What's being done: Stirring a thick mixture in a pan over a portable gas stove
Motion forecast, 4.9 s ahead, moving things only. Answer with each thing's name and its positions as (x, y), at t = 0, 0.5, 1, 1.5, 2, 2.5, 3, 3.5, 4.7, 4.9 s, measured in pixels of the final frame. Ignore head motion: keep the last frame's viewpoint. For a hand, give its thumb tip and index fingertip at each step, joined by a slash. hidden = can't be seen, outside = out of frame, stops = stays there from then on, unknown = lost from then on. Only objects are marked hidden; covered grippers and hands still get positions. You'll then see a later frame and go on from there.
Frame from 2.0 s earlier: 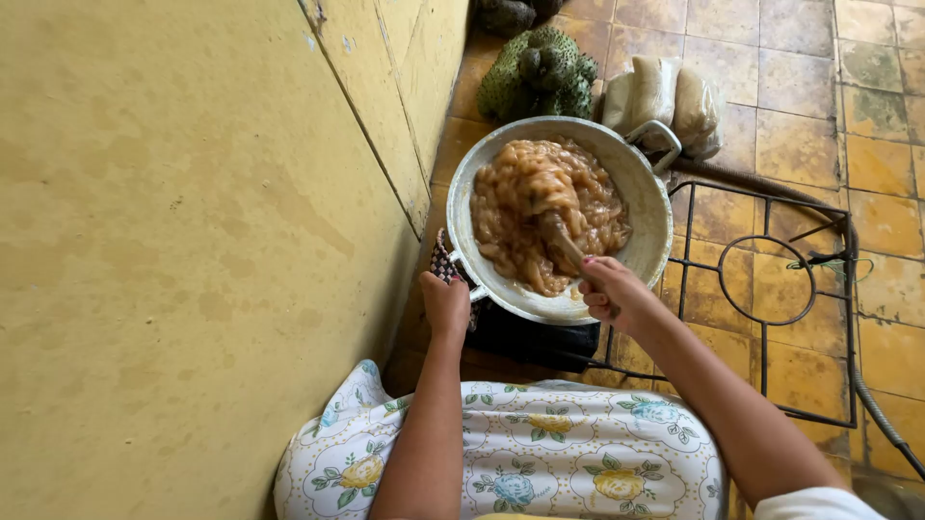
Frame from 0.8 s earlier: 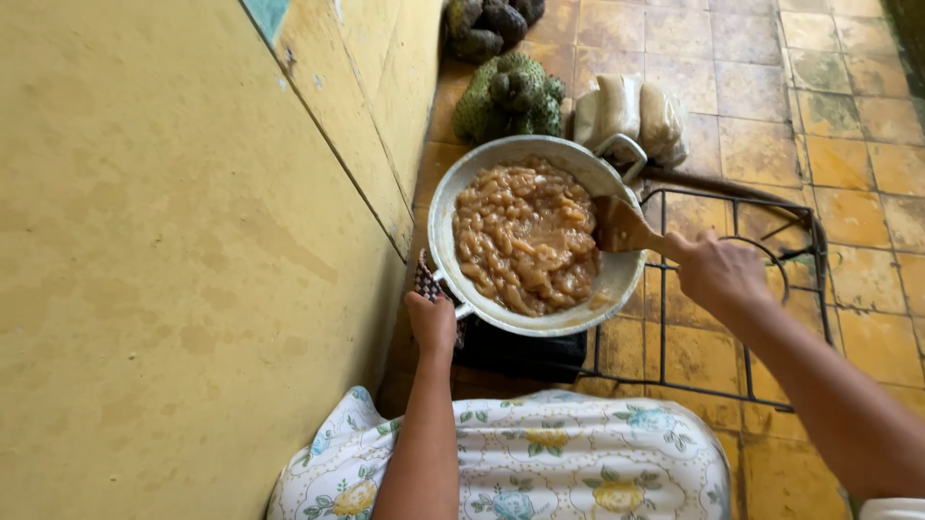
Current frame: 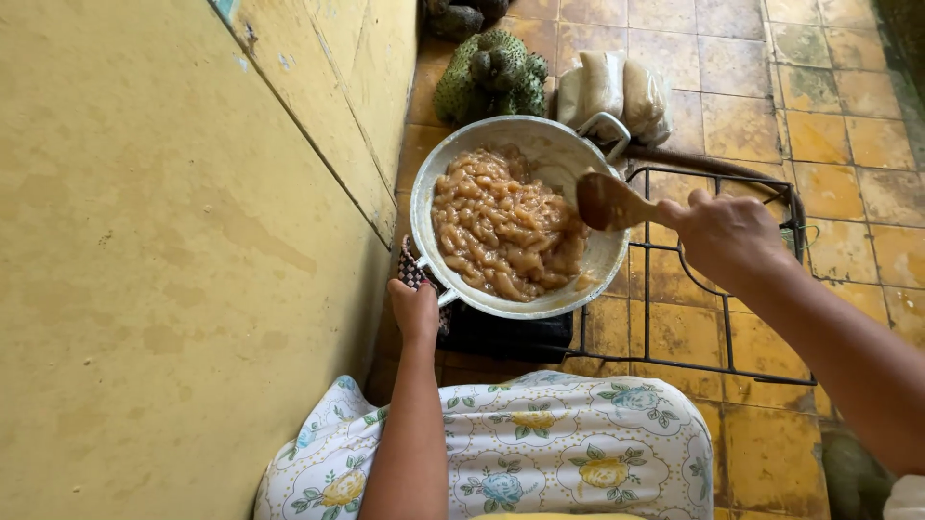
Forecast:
wooden spatula: (636, 208) (557, 269) (582, 220) (575, 245) stops
checkered pot holder: (413, 272) (416, 270) (414, 269) (410, 296) stops
left hand: (421, 287)/(411, 286) (424, 289)/(412, 285) (426, 281)/(412, 283) (367, 279)/(386, 285) (380, 284)/(396, 295) (374, 283)/(387, 292) (327, 317)/(341, 317) (375, 280)/(384, 279) (416, 320)/(420, 322) (411, 319)/(417, 321)
right hand: (687, 219)/(669, 202) (569, 302)/(582, 287) (607, 238)/(601, 243) (623, 281)/(640, 253) (615, 326)/(606, 324) (585, 325)/(580, 303) (589, 321)/(589, 304) (587, 317)/(586, 300) (671, 376)/(680, 362) (670, 378)/(681, 365)

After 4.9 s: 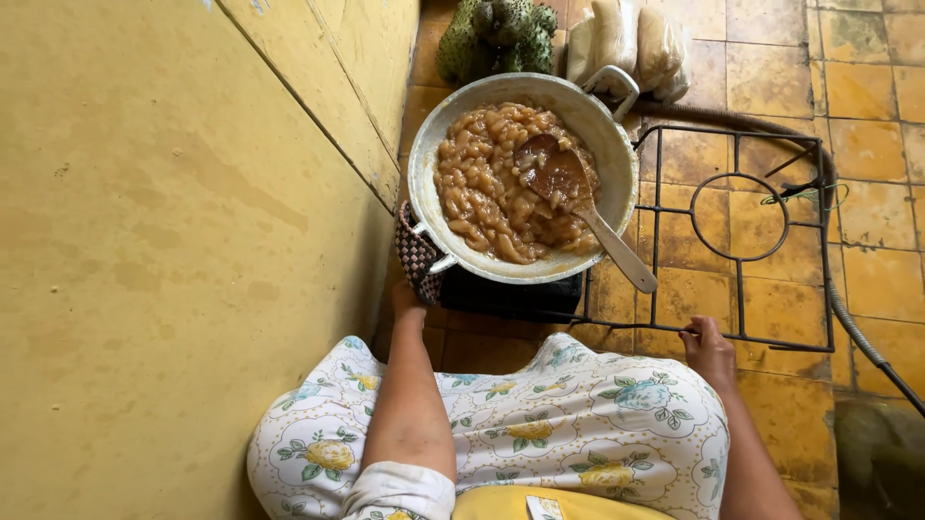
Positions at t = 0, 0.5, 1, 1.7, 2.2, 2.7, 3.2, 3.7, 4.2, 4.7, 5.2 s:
wooden spatula: (584, 208) (584, 208) (615, 163) (557, 230) (589, 200) (620, 178) (646, 226) (510, 227) (570, 190) (581, 208) (544, 261)
checkered pot holder: (416, 257) (416, 257) (416, 242) (415, 240) (412, 235) (419, 236) (419, 239) (419, 233) (420, 233) (427, 241) (425, 239)
left hand: (422, 276)/(428, 278) (391, 245)/(395, 247) (421, 248)/(406, 252) (420, 255)/(409, 254) (420, 254)/(407, 252) (425, 253)/(412, 251) stops
right hand: (681, 333)/(692, 319) (651, 285)/(670, 260) (666, 184)/(680, 181) (563, 260)/(582, 260) (610, 212)/(599, 236) (665, 200)/(673, 187) (707, 223)/(712, 229) (525, 261)/(532, 265) (584, 205)/(577, 228) (629, 231)/(638, 224) (594, 286)/(591, 283)

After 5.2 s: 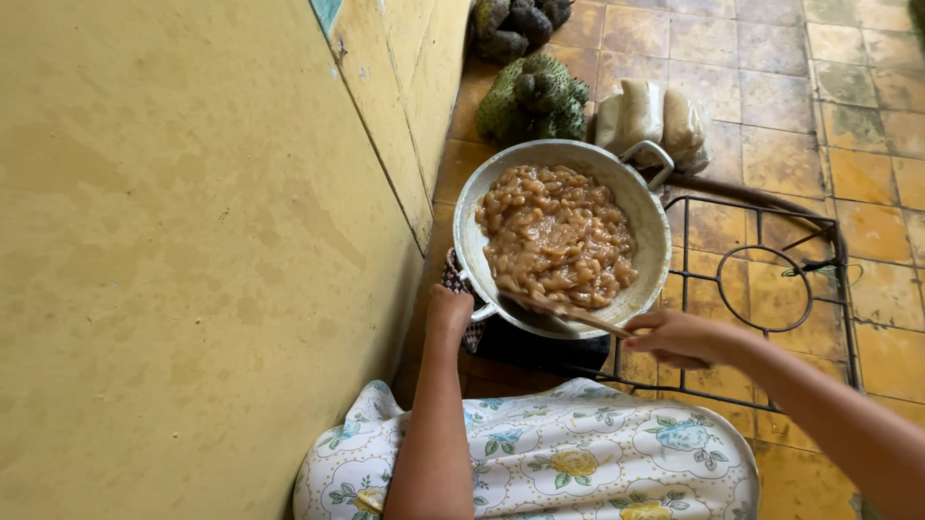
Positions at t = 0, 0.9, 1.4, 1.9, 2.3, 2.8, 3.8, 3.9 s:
wooden spatula: (571, 313) (683, 255) (623, 189) (645, 161) (570, 213) (682, 243) (645, 246) (645, 246)
right hand: (630, 343)/(624, 339) (731, 285)/(750, 294) (668, 200)/(643, 184) (694, 159)/(676, 141) (616, 201)/(607, 199) (739, 257)/(730, 240) (647, 170)/(652, 154) (651, 167)/(650, 157)

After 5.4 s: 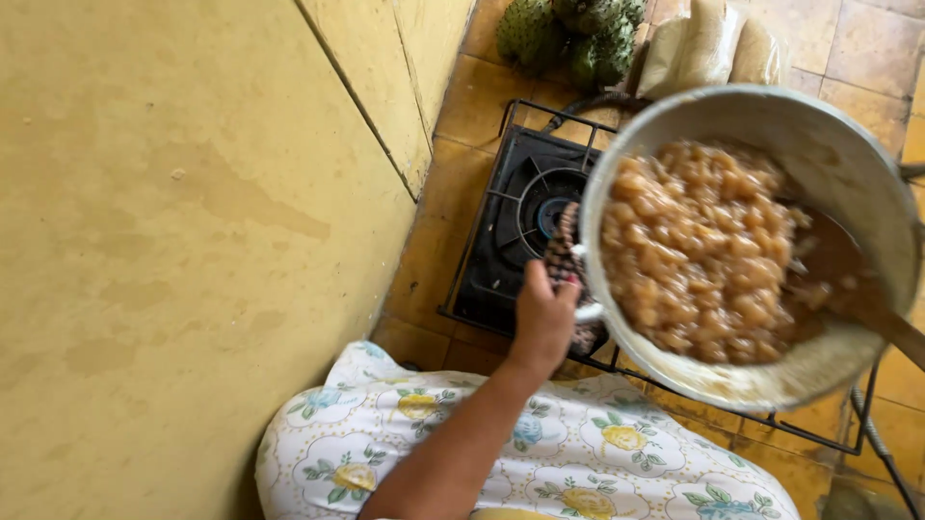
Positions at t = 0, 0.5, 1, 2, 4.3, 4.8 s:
wooden spatula: (867, 308) outside (836, 340) (674, 261) stops
two-handled aluminium pan: (752, 246) (849, 332) (719, 268) (578, 215) (532, 206) (532, 206)
checkered pot holder: (565, 264) (663, 324) (547, 263) (433, 249) (331, 147) (336, 181)
left hand: (583, 285)/(566, 269) (663, 340)/(648, 323) (539, 275)/(537, 273) (419, 259)/(416, 252) unknown

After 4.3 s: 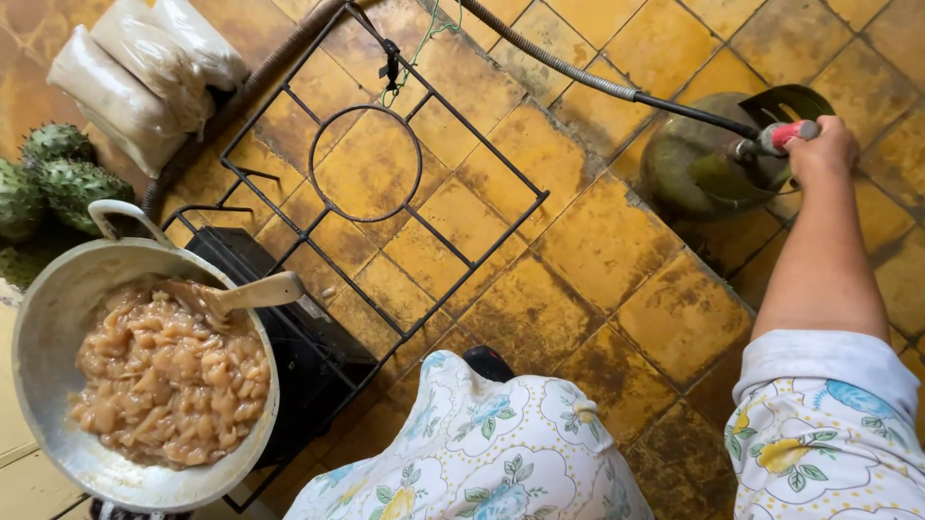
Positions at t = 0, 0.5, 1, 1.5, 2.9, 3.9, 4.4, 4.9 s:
wooden spatula: (228, 298) (228, 298) (228, 298) (228, 298) (187, 367) (144, 417) (312, 392) (254, 404)
two-handled aluminium pan: (146, 376) (146, 376) (146, 376) (146, 376) (146, 376) (146, 376) (219, 389) (204, 400)
checkered pot holder: (123, 511) (164, 508) (201, 505) (235, 503) outside outside (237, 488) (229, 499)
right hand: (793, 146)/(815, 128) (814, 128)/(813, 114) (806, 123)/(833, 88) (743, 245)/(751, 222) (187, 342)/(213, 319) (151, 398)/(169, 364) (344, 392)/(348, 361) (265, 393)/(290, 389)

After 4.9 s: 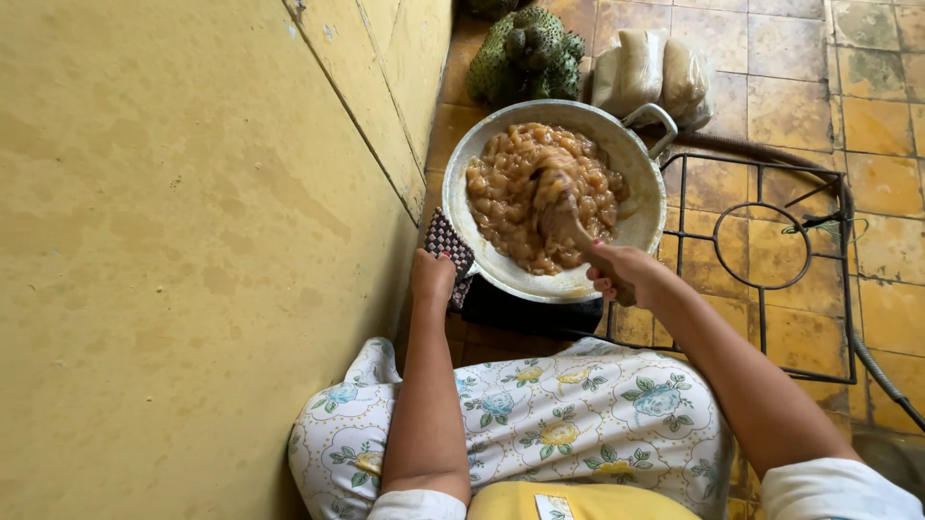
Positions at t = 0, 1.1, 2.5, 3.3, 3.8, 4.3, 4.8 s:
wooden spatula: (578, 238) (661, 257) (638, 219) (541, 229) (587, 194) (700, 224) (593, 173)
right hand: (596, 243)/(589, 258) (698, 276)/(705, 273) (684, 234)/(690, 240) (561, 245)/(560, 246) (616, 232)/(613, 227) (740, 230)/(739, 239) (633, 195)/(626, 176)

